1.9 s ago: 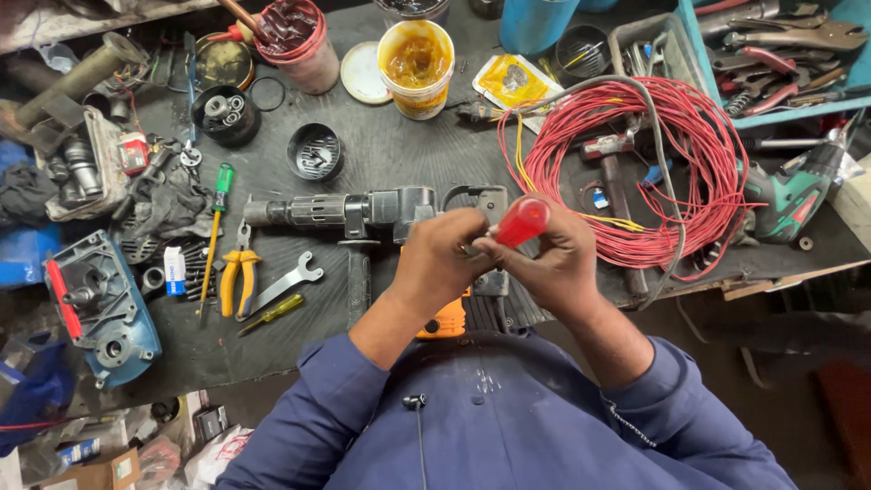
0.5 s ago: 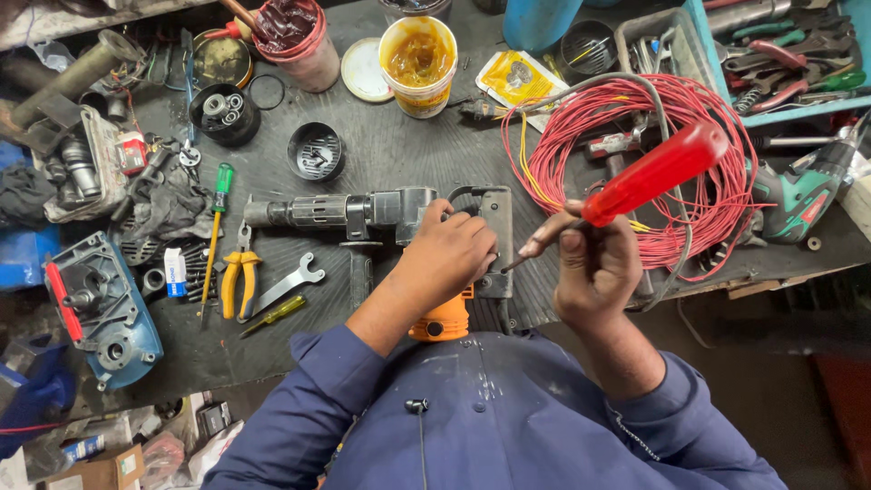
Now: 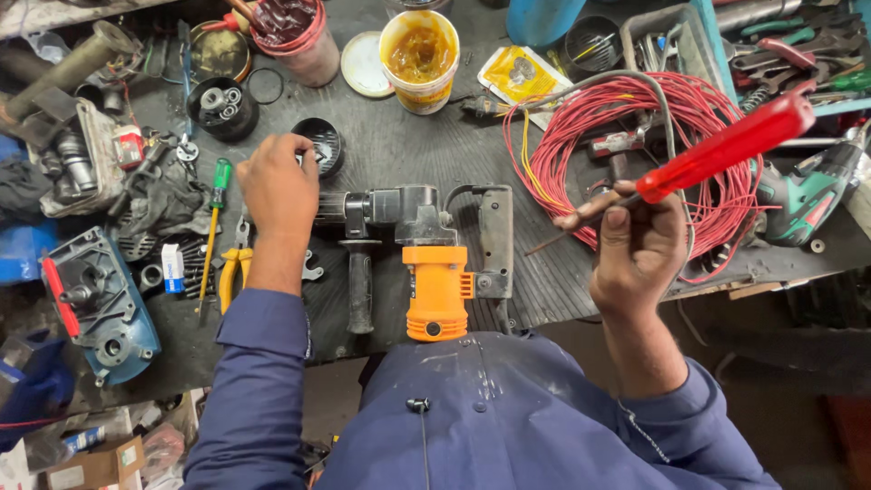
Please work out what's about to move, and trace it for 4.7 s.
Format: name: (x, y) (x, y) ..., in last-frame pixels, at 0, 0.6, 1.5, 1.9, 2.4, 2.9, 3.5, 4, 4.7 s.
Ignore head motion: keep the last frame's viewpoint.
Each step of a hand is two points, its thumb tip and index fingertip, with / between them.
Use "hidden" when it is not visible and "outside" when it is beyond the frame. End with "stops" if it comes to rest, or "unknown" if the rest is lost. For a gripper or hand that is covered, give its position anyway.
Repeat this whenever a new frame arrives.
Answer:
orange and grey rotary hammer drill: (425, 238) (428, 233) (427, 239) (428, 245) (420, 233) (408, 202) (410, 215) (413, 248) (400, 271)
long red-handled screwdriver: (653, 186) (550, 192) (508, 185) stops
left hand: (313, 151)/(304, 144) (485, 194)/(485, 163) (410, 207)/(445, 177) (440, 240)/(430, 206) (435, 236)/(419, 220) (420, 291)/(407, 286) (376, 286)/(355, 275) (373, 308)/(346, 313) (425, 301)/(428, 250)
right hand: (612, 207)/(619, 187) (544, 196)/(554, 186) (466, 266)/(488, 188) (464, 279)/(467, 200) (458, 254)/(467, 209) (480, 205)/(506, 175) (498, 216)/(523, 188) (492, 251)/(511, 244) (483, 266)/(507, 245)

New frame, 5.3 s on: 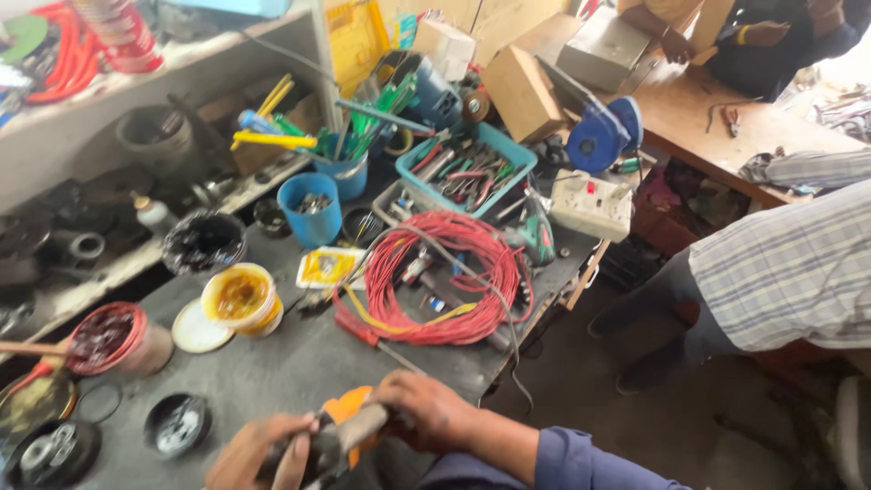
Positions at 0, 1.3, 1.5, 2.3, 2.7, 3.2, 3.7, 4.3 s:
orange and grey rotary hammer drill: (331, 438) (343, 441) (345, 442) (328, 448) (328, 440) (319, 437) (322, 443) (309, 440)
coil of red wire: (442, 276) (432, 319) (434, 305) (446, 290) stops
right hand: (384, 435)/(369, 400) (452, 278)/(452, 259) (466, 256)/(449, 231) (388, 228)/(386, 215) (368, 246)/(365, 236) (383, 340)/(377, 329) (380, 358)/(379, 348) (380, 358)/(376, 345)

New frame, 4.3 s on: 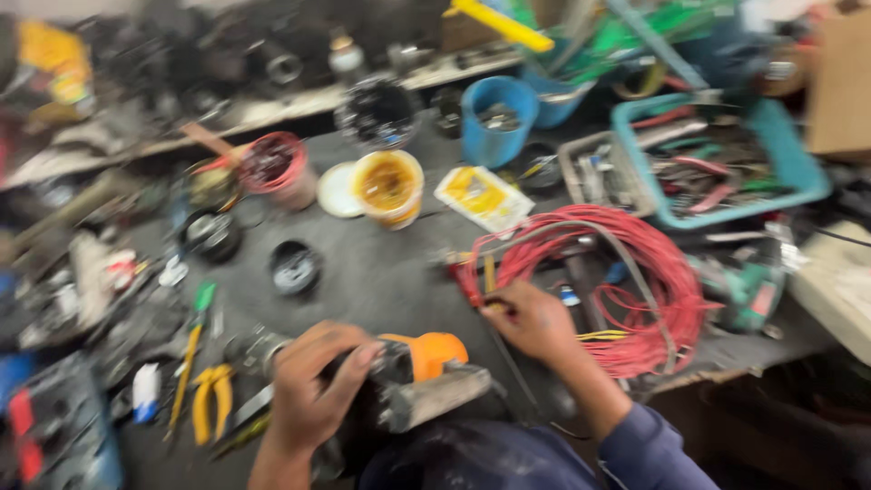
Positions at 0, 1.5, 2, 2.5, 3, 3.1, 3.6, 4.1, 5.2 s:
orange and grey rotary hammer drill: (385, 374) (394, 375) (378, 362) (393, 371) (394, 375) (397, 375) (395, 376) (391, 374) (449, 361)
small blue-handled tool: (615, 274) (615, 274) (615, 274) (615, 274) (655, 262) (665, 260) (727, 242) (590, 44) (579, 79)
left hand: (365, 348)/(367, 349) (370, 398)/(382, 364) (349, 375)/(378, 374) (375, 395)/(377, 361) (381, 395)/(380, 365) (382, 396)/(381, 365) (389, 398)/(386, 368) (393, 391)/(391, 368) (414, 345)/(422, 326)
right hand: (485, 315)/(489, 299) (487, 317)/(491, 303) (487, 318)/(491, 306) (486, 316)/(490, 304) (620, 283)/(610, 260) (618, 286)/(607, 265) (712, 239)/(723, 222) (581, 59)/(594, 14) (495, 403)/(506, 368)

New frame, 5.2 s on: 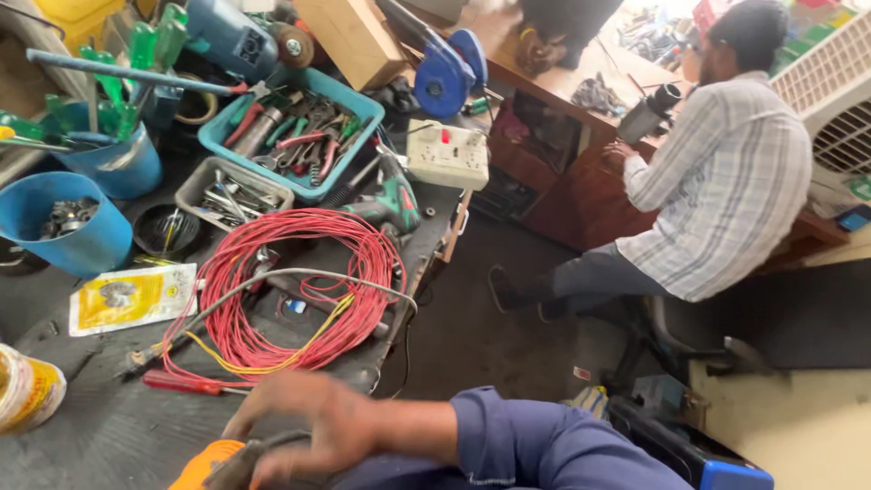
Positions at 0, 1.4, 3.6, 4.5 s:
orange and grey rotary hammer drill: (225, 467) outside (226, 443) outside
left hand: outside/(159, 473) outside outside outside
right hand: (270, 459)/(254, 424) outside/(195, 481) outside outside

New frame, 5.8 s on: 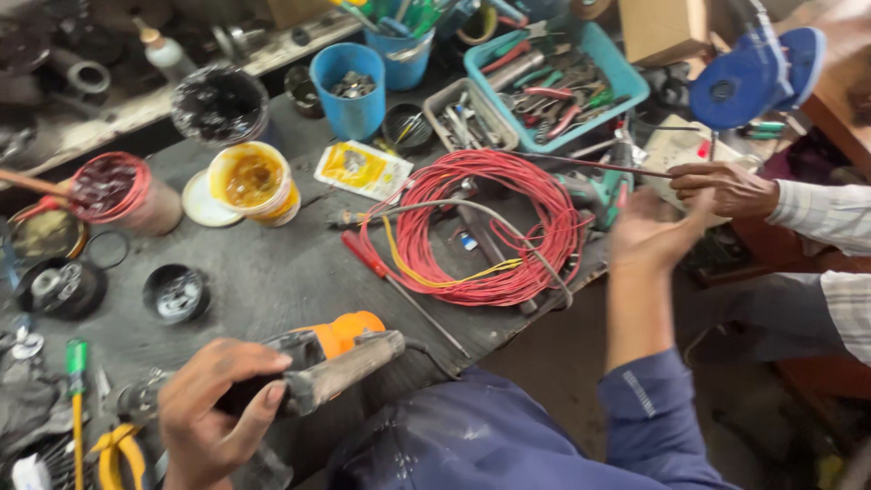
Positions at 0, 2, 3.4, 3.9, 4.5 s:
orange and grey rotary hammer drill: (299, 367) (241, 442) (281, 419) (274, 428) (280, 430)
dark red T-handle socket wrench: (619, 167) (214, 318) outside outside (6, 405)
left hand: (277, 379)/(273, 362) (275, 407)/(270, 398) (272, 444)/(272, 425) (263, 441)/(271, 429) (268, 447)/(274, 426)

